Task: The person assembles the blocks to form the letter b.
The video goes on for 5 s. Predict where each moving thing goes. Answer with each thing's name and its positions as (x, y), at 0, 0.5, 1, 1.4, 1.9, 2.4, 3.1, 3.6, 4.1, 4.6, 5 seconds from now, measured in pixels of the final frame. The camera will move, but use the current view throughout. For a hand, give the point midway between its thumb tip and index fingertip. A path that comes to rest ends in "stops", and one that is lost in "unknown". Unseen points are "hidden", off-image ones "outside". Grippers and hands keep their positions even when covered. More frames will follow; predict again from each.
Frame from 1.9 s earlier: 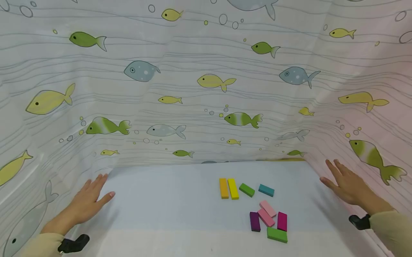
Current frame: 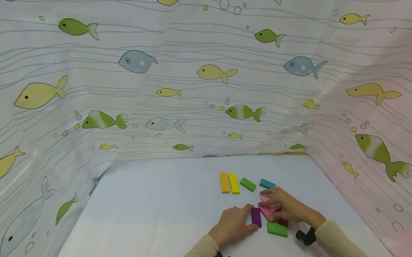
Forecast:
purple block: (256, 217) (256, 217) (243, 222) (227, 228) (210, 233) (199, 235) (194, 229) stops
bright pink block: (267, 213) (264, 213) (258, 211) (246, 211) (223, 210) (209, 208) (193, 209) stops
left hand: (253, 220) (252, 220) (238, 225) (222, 231) (206, 237) (195, 239) (190, 232) (189, 230) (189, 229) (189, 229) (190, 221)
right hand: (259, 213) (256, 212) (250, 213) (238, 212) (216, 210) (201, 208) (186, 209) stops

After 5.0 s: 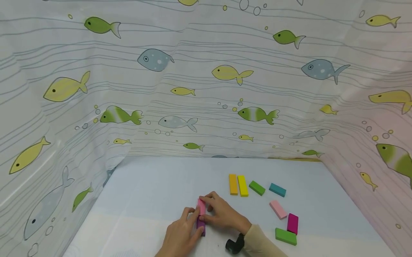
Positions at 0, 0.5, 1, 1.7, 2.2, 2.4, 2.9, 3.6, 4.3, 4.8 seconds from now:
orange block: (233, 184) (233, 184) (233, 184) (225, 183) (214, 180) (208, 179) (201, 186) stops
right hand: (195, 209) (199, 208) (231, 182) (223, 186) (211, 183) (206, 182) (198, 188) (197, 191) (198, 187) (198, 188)

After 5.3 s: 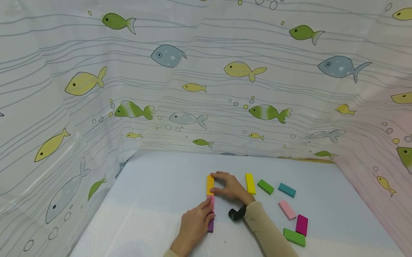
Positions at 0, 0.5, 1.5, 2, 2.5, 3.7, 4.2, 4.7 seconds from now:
yellow block: (250, 183) (250, 183) (250, 183) (250, 183) (250, 183) (250, 183) (246, 178) (233, 172)
right hand: (207, 184) (207, 183) (208, 183) (207, 183) (209, 181) (246, 182) (242, 178) (230, 172)

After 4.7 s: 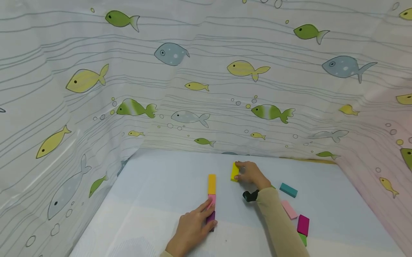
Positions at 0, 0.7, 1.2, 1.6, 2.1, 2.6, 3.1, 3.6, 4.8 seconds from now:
yellow block: (235, 172) (224, 167) (218, 166) (213, 165) stops
right hand: (232, 171) (220, 166) (214, 165) (209, 165) (208, 166) (208, 166) (207, 167) (208, 168) (249, 179)

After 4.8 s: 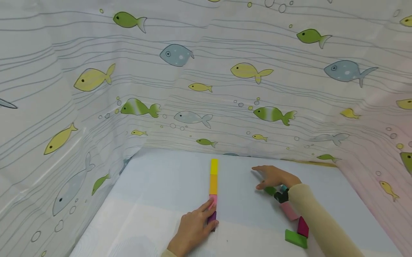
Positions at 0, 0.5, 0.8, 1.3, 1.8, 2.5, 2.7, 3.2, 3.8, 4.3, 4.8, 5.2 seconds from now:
small green block: (270, 190) (268, 187) (269, 188) (269, 190) (263, 188) (242, 185) (237, 184) (230, 184) (226, 184) stops
right hand: (251, 180) (262, 189) (264, 191) (272, 193) (264, 190) (243, 186) (237, 185) (230, 185) (227, 185) stops

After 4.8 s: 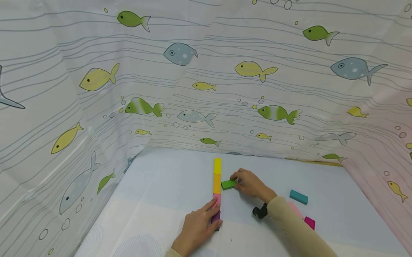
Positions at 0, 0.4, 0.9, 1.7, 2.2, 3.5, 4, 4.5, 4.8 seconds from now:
teal block: (299, 196) (299, 196) (299, 196) (300, 196) (300, 198) (282, 193) (268, 189) (257, 188) (253, 188)
right hand: (229, 185) (229, 185) (249, 180) (297, 200) (299, 202) (282, 197) (269, 194) (259, 193) (254, 193)

